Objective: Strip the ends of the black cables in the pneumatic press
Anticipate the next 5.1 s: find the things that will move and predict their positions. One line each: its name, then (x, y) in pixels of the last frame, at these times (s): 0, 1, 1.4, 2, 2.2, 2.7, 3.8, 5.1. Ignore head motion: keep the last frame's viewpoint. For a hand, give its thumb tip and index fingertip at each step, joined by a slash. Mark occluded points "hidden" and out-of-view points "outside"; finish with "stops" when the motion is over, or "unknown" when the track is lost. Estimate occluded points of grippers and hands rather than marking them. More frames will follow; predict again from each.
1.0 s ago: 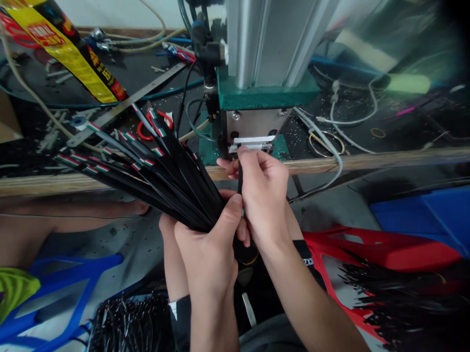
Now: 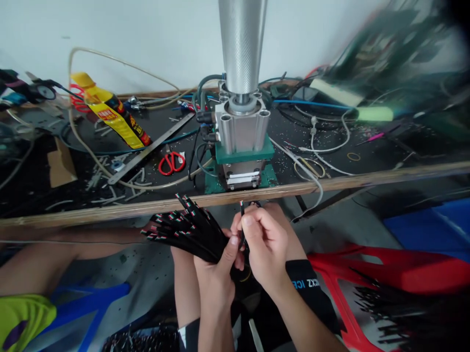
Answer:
bundle of black cables: (202, 238) (212, 240) (216, 222) (209, 218) (208, 218) (207, 218) (207, 239) (215, 230)
left hand: (240, 232)/(235, 236) (252, 243)/(244, 238) (253, 230)/(240, 220) (255, 223)/(240, 210) (253, 223)/(239, 210) (254, 223)/(238, 210) (240, 239)/(236, 246) (251, 233)/(246, 239)
right hand: (243, 214)/(236, 236) (236, 211)/(241, 225) (235, 184)/(239, 205) (233, 179)/(237, 199) (234, 180)/(237, 200) (234, 179)/(239, 198) (254, 212)/(247, 243) (226, 206)/(232, 222)

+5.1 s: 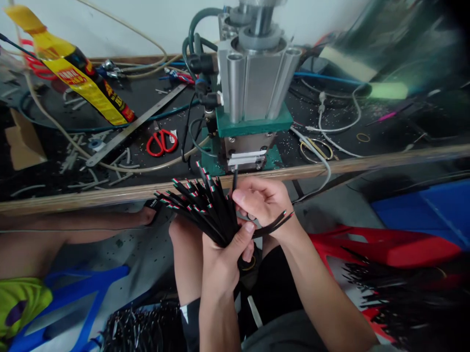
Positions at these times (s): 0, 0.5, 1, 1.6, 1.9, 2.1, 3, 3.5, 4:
bundle of black cables: (215, 217) (215, 214) (213, 209) (209, 208) (209, 208) (212, 217) (216, 231) (214, 232) (220, 216)
left hand: (255, 219)/(248, 225) (257, 213)/(246, 197) (259, 207)/(245, 191) (257, 206)/(247, 192) (255, 206)/(244, 191) (253, 212)/(244, 199) (253, 230)/(242, 236) (253, 230)/(245, 245) (259, 216)/(246, 234)
right hand: (229, 189)/(234, 207) (237, 163)/(244, 191) (236, 163)/(244, 186) (233, 160)/(243, 184) (235, 161)/(242, 185) (236, 167)/(239, 190) (230, 229)/(241, 228) (238, 210)/(252, 224) (234, 167)/(243, 191)

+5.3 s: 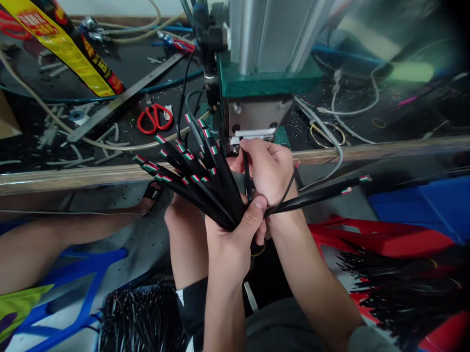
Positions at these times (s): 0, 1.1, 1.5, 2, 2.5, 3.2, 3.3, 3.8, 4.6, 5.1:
bundle of black cables: (217, 198) (218, 218) (220, 220) (226, 216) (232, 200) (231, 203) (230, 203) (231, 205) (231, 228) (223, 227)
left hand: (268, 194)/(255, 218) (250, 220)/(247, 226) (261, 224)/(246, 233) (262, 222)/(256, 223) (269, 213)/(261, 215) (271, 209)/(262, 214) (272, 210)/(262, 215) (268, 213)/(261, 219) (260, 232)/(257, 233) (257, 229)/(246, 236)
right hand: (238, 142)/(242, 169) (270, 191)/(259, 224) (225, 209)/(232, 208) (244, 144)/(240, 176) (239, 139)/(244, 170) (242, 137)/(242, 168) (242, 136)/(242, 167) (239, 138)/(239, 167) (281, 176)/(265, 211) (258, 206)/(257, 226)

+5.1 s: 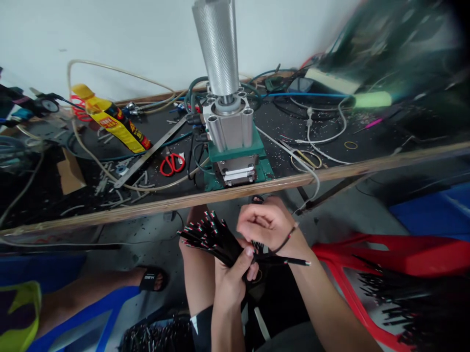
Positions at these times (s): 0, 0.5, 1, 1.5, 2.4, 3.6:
bundle of black cables: (222, 244) (218, 240) (224, 224) (221, 226) (224, 226) (225, 240)
left hand: (250, 245)/(246, 253) (250, 240)/(244, 246) (253, 227)/(249, 234) (252, 228)/(248, 232) (250, 231)/(249, 237) (256, 243)/(249, 251)
right hand: (240, 227)/(245, 242) (230, 207)/(238, 227) (232, 178)/(233, 201) (231, 179)/(236, 200) (232, 179)/(233, 201) (230, 229)/(232, 237)

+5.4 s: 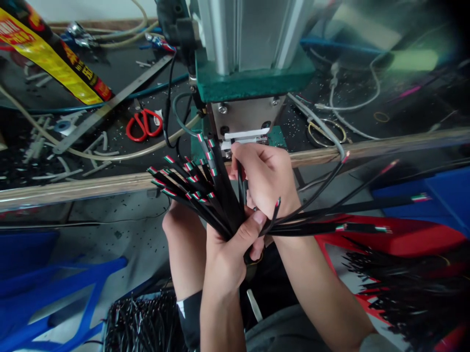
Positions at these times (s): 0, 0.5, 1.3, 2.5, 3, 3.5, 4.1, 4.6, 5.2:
bundle of black cables: (221, 209) (221, 209) (224, 209) (222, 217) (218, 208) (215, 209) (219, 216) (213, 229) (212, 230)
left hand: (273, 210)/(254, 220) (265, 216)/(257, 222) (267, 214)/(260, 211) (259, 223)/(250, 217) (263, 208)/(254, 208) (264, 210)/(256, 206) (262, 219)/(249, 215) (248, 229)/(250, 219) (251, 234)/(242, 226)
right hand: (233, 144)/(241, 176) (231, 142)/(235, 177) (232, 144)/(234, 177) (234, 156)/(239, 188) (230, 140)/(235, 175) (230, 145)/(236, 175) (233, 148)/(234, 181) (246, 179)/(242, 212) (212, 222)/(232, 225)

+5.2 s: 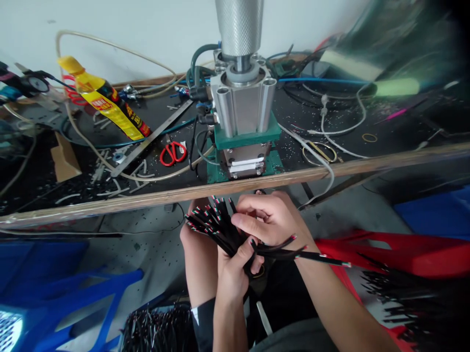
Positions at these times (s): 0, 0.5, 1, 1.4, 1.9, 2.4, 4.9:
bundle of black cables: (224, 233) (226, 221) (226, 217) (225, 217) (225, 219) (224, 233) (238, 236)
left hand: (254, 237)/(248, 233) (258, 222)/(251, 230) (257, 217)/(253, 226) (257, 216)/(253, 222) (255, 219)/(251, 226) (246, 233)/(250, 235) (263, 238)/(256, 242)
right hand: (225, 224)/(238, 228) (236, 172)/(244, 195) (233, 168)/(238, 190) (230, 166)/(238, 190) (232, 168)/(238, 194) (247, 201)/(249, 225) unknown

